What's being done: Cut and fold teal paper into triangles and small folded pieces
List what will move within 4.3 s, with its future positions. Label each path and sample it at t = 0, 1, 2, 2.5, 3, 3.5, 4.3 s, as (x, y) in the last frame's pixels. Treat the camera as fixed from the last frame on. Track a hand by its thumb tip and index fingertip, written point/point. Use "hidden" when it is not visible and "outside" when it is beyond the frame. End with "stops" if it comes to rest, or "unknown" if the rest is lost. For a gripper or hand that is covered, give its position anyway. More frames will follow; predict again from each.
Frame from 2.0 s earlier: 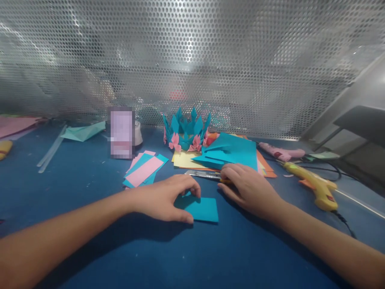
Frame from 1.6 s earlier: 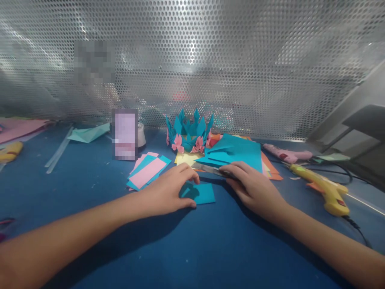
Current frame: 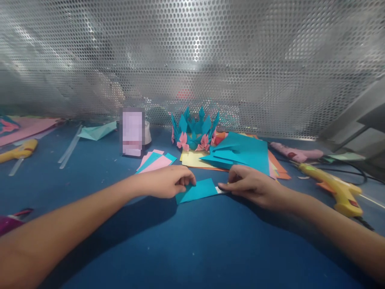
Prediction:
teal paper sheet: (197, 191) (197, 192) (193, 192) (190, 193) (190, 193) (197, 191) (206, 186)
yellow utility knife: (224, 189) (221, 194) (215, 197) (206, 201) (204, 201) (221, 200) (275, 170)
left hand: (182, 189)/(194, 188) (181, 192)/(193, 187) (173, 189)/(191, 187) (173, 191)/(190, 188) (172, 191)/(189, 187) (186, 196)/(196, 184) (203, 195)/(208, 177)
right hand: (233, 190)/(216, 187) (230, 194)/(215, 193) (224, 196)/(209, 194) (213, 200)/(202, 198) (209, 202)/(200, 202) (233, 199)/(217, 195) (224, 190)/(216, 177)

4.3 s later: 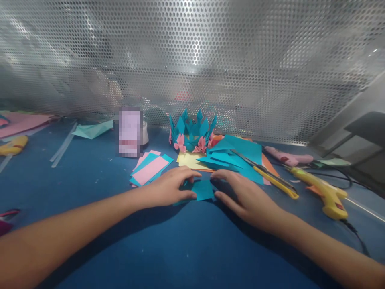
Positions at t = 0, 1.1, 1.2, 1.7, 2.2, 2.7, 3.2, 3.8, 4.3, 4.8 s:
teal paper sheet: (202, 188) (201, 195) (202, 195) (202, 193) (208, 190) (207, 186) (207, 186) (210, 194) (215, 181) (215, 186)
teal paper strip: hidden (200, 173) (186, 173) (158, 174) (156, 168) stops
left hand: (198, 196)/(203, 179) (197, 172)/(199, 174) (188, 163)/(189, 155) (166, 157)/(164, 161) (214, 210)/(218, 172) (210, 183)/(208, 173) (209, 182)/(207, 169) (207, 185)/(201, 159) (214, 186)/(217, 179) (214, 189)/(213, 188)
right hand: (219, 191)/(212, 179) (223, 191)/(222, 193) (225, 188)/(221, 191) (227, 187)/(219, 188) (224, 183)/(217, 176) (223, 201)/(217, 175) (227, 192)/(212, 192) (226, 189)/(218, 188) (223, 190)/(224, 197) (221, 188)/(233, 189)

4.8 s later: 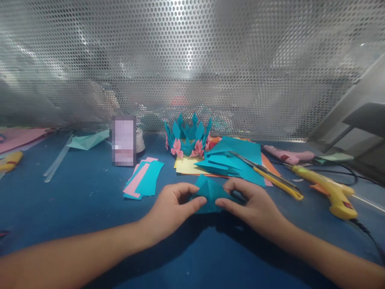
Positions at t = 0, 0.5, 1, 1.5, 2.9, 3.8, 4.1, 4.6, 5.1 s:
teal paper sheet: (209, 195) (208, 194) (207, 198) (210, 200) (212, 196) (204, 196) (192, 180) (201, 190) (200, 189)
left hand: (209, 199)/(207, 198) (209, 197)/(201, 180) (203, 191)/(195, 190) (206, 199)/(197, 190) (204, 191)/(195, 191) (195, 201)/(203, 177) (185, 187)/(191, 166) (192, 194)/(198, 172) (192, 192)/(197, 171)
right hand: (216, 197)/(229, 198) (210, 206)/(210, 211) (208, 201)/(208, 205) (205, 207)/(213, 217) (213, 189)/(223, 210) (211, 196)/(231, 217) (212, 198)/(220, 216) (210, 199)/(225, 216) (211, 196)/(231, 214)

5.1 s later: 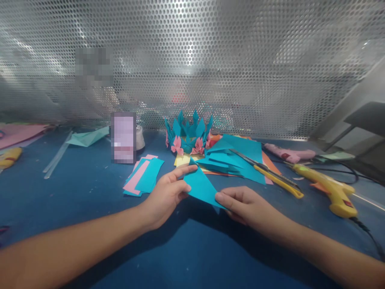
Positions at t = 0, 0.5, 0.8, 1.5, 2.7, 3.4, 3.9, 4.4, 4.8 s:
teal paper sheet: (201, 186) (202, 188) (216, 218) (220, 234) (209, 190) (209, 184) (211, 189) (214, 193) (214, 192)
left hand: (193, 189)/(198, 168) (193, 189)/(200, 168) (202, 213)/(213, 195) (195, 229)/(223, 234) (207, 197)/(201, 181) (207, 193)/(200, 169) (200, 184)/(202, 177) (186, 173)/(190, 165) (203, 190)/(205, 182)
right hand: (212, 193)/(232, 212) (215, 199)/(238, 221) (216, 194)/(233, 212) (219, 182)/(237, 204) (216, 206)/(220, 185) (221, 186)/(218, 183) (223, 184)/(215, 177) (243, 193)/(224, 189) (243, 196)/(223, 197)

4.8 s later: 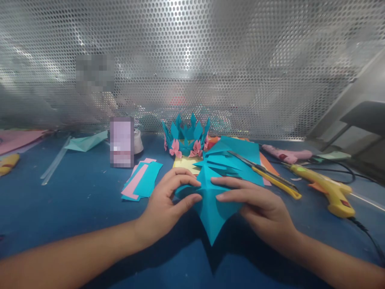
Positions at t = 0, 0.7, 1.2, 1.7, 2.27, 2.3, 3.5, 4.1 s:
teal paper sheet: (209, 197) (207, 199) (212, 206) (213, 210) (214, 223) (214, 223) (209, 219) (206, 214)
left hand: (199, 195)/(201, 187) (205, 201)/(204, 200) (210, 206)/(212, 206) (212, 211)/(213, 213) (209, 215)/(211, 218) (210, 216)/(211, 219) (213, 203)/(207, 202) (209, 198)/(202, 196)
right hand: (238, 199)/(217, 201) (218, 199)/(216, 199) (218, 203)/(215, 205) (220, 208)/(218, 213) (221, 212)/(218, 218) (221, 212)/(218, 217) (211, 206)/(213, 200) (208, 208)/(212, 204)

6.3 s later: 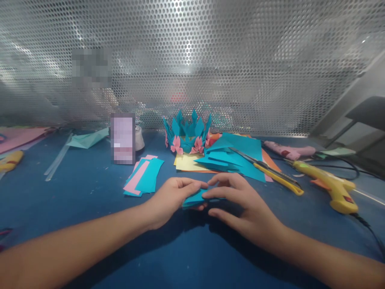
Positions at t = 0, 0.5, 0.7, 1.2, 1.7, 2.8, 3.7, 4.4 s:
teal paper sheet: (196, 198) (201, 204) (204, 200) (206, 199) (206, 195) (206, 196) (204, 197) (203, 199)
left hand: (207, 185)/(210, 188) (210, 195)/(212, 190) (211, 198)/(213, 189) (209, 204)/(214, 188) (200, 201)/(213, 184) (210, 190)/(206, 187) (214, 194)/(200, 189) (212, 192)/(199, 192)
right hand: (213, 205)/(205, 198) (215, 203)/(206, 205) (217, 202)/(208, 207) (219, 198)/(211, 195) (226, 190)/(222, 194) (221, 193)/(221, 187) (225, 185)/(217, 187) (217, 194)/(213, 205)

